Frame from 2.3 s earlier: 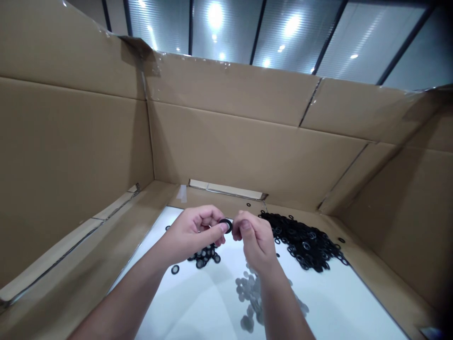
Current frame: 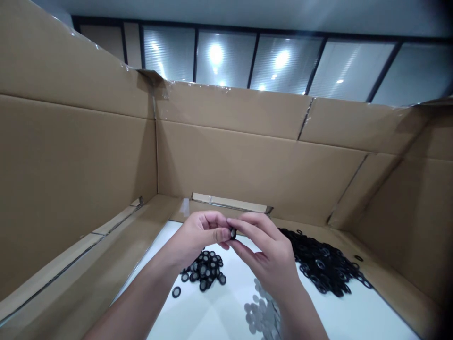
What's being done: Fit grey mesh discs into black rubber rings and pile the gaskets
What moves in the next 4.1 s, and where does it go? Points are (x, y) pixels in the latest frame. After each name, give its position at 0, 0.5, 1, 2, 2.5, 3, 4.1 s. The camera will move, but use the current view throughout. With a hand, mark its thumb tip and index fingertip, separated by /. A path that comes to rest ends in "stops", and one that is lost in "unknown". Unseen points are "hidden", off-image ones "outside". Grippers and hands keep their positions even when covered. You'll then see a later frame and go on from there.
left hand: (232, 233)/(231, 233) (234, 233)/(231, 234) (237, 234)/(236, 234) (236, 235)/(238, 234) (233, 225)/(244, 233) (236, 229)/(240, 237) (234, 229)/(244, 236)

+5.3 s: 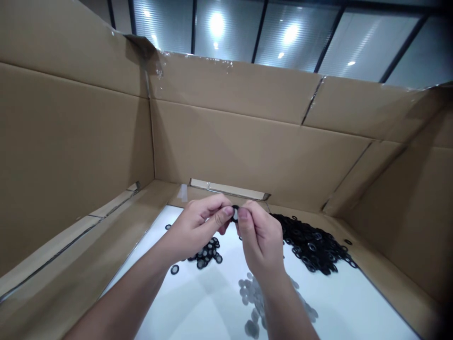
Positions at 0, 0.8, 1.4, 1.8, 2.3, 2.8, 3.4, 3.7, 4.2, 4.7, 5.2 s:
black rubber ring with grey mesh centre: (235, 213) (227, 209) (226, 209) (227, 210) (224, 204) hidden hidden hidden hidden hidden hidden
black rubber ring: hidden hidden hidden hidden hidden (285, 244) (251, 253) (246, 248) (248, 250) (249, 250) (246, 255)
left hand: (234, 208)/(228, 225) (229, 207)/(222, 214) (230, 207)/(229, 213) (232, 208)/(228, 215) (227, 204)/(222, 207) (208, 239)/(209, 236) (252, 260)/(248, 261) (247, 252)/(240, 260) (248, 256)/(242, 264) (247, 254)/(241, 263) (245, 258)/(241, 266)
right hand: (243, 209)/(242, 231) (228, 217)/(224, 200) (229, 217)/(225, 201) (228, 216)/(228, 203) (237, 213)/(245, 192) (286, 246)/(283, 245) (254, 250)/(252, 256) (256, 316)/(250, 314) outside (266, 311)/(262, 307) (272, 293)/(270, 290)

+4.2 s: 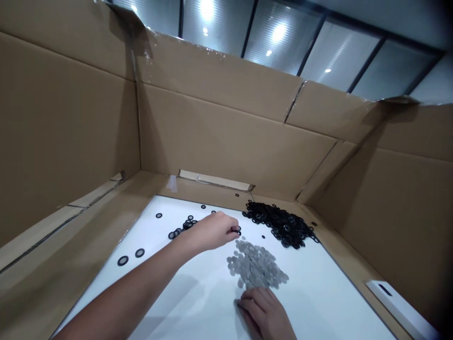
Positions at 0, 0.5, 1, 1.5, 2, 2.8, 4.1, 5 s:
black rubber ring: (237, 230) (238, 229) (235, 233) (231, 204) (224, 186) (207, 169) (222, 181) (230, 182)
grey mesh disc: hidden hidden (253, 261) (241, 207) (225, 190) (128, 326) (223, 181) (231, 182)
left hand: (237, 234)/(232, 241) (236, 233)/(231, 240) (234, 236)/(230, 243) (234, 203)/(233, 213) (230, 185)/(235, 192) (206, 171)/(210, 174) (221, 184)/(221, 182) (229, 184)/(230, 185)
right hand: (247, 304)/(240, 306) (250, 279)/(246, 277) (254, 265)/(252, 263) (245, 207)/(242, 207) (232, 185)/(227, 184) unknown

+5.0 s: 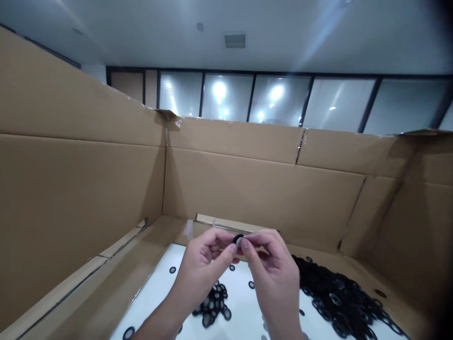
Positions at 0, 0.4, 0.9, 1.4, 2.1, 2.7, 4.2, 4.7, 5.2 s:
black rubber ring: (239, 241) (245, 239) (234, 238) (232, 237) (233, 242) (232, 242) (226, 243) (228, 246) (229, 244)
grey mesh disc: (239, 244) (248, 241) (236, 241) (234, 240) (235, 243) (233, 244) (227, 244) (229, 247) (230, 245)
left hand: (239, 243)/(240, 244) (245, 245)/(244, 244) (233, 244)/(224, 236) (231, 241)/(221, 233) (235, 244)/(229, 241) (233, 242)/(226, 241) (229, 242)/(225, 246) (230, 245)/(227, 252) (231, 241)/(228, 249)
right hand: (244, 239)/(242, 246) (251, 239)/(249, 244) (239, 240)/(241, 242) (235, 242)/(234, 236) (239, 248)/(235, 252) (238, 246)/(235, 253) (234, 246)/(237, 263) (234, 246)/(236, 272) (233, 242)/(233, 266)

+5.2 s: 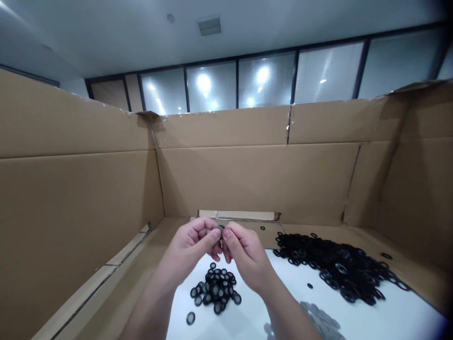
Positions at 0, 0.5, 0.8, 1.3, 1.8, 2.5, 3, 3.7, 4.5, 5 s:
black rubber ring: (221, 232) (217, 235) (219, 233) (215, 239) (215, 235) (224, 257) (234, 238) (225, 248) (227, 251) (230, 235)
grey mesh disc: (221, 232) (217, 236) (219, 234) (215, 240) (215, 235) (224, 257) (234, 239) (225, 248) (227, 251) (230, 235)
left hand: (221, 228)/(220, 237) (219, 232)/(212, 245) (220, 230)/(218, 235) (217, 239)/(208, 247) (220, 237)/(215, 241) (230, 258)/(213, 261) (233, 233)/(230, 243) (229, 244)/(222, 253) (234, 246)/(229, 258) (233, 234)/(231, 243)
right hand: (224, 229)/(228, 252) (224, 233)/(228, 255) (224, 231)/(226, 253) (221, 235)/(224, 253) (221, 234)/(220, 251) (222, 244)/(234, 267) (240, 232)/(235, 254) (229, 237)/(239, 262) (230, 236)/(242, 264) (237, 227)/(235, 254)

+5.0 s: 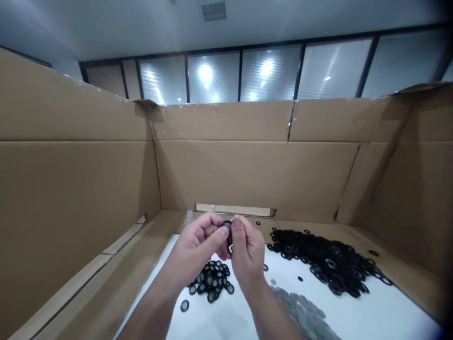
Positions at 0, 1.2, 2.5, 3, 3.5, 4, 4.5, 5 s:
black rubber ring: (226, 229) (222, 238) (224, 236) (226, 229) (228, 230) (228, 231) (220, 229) (226, 227)
grey mesh disc: (226, 229) (222, 238) (224, 236) (227, 229) (228, 230) (229, 232) (220, 230) hidden
left hand: (229, 227)/(227, 236) (224, 235)/(216, 243) (225, 234)/(217, 247) (222, 228)/(222, 242) (226, 229)/(225, 242) (227, 230)/(225, 243) (217, 219)/(213, 246) (222, 223)/(218, 246)

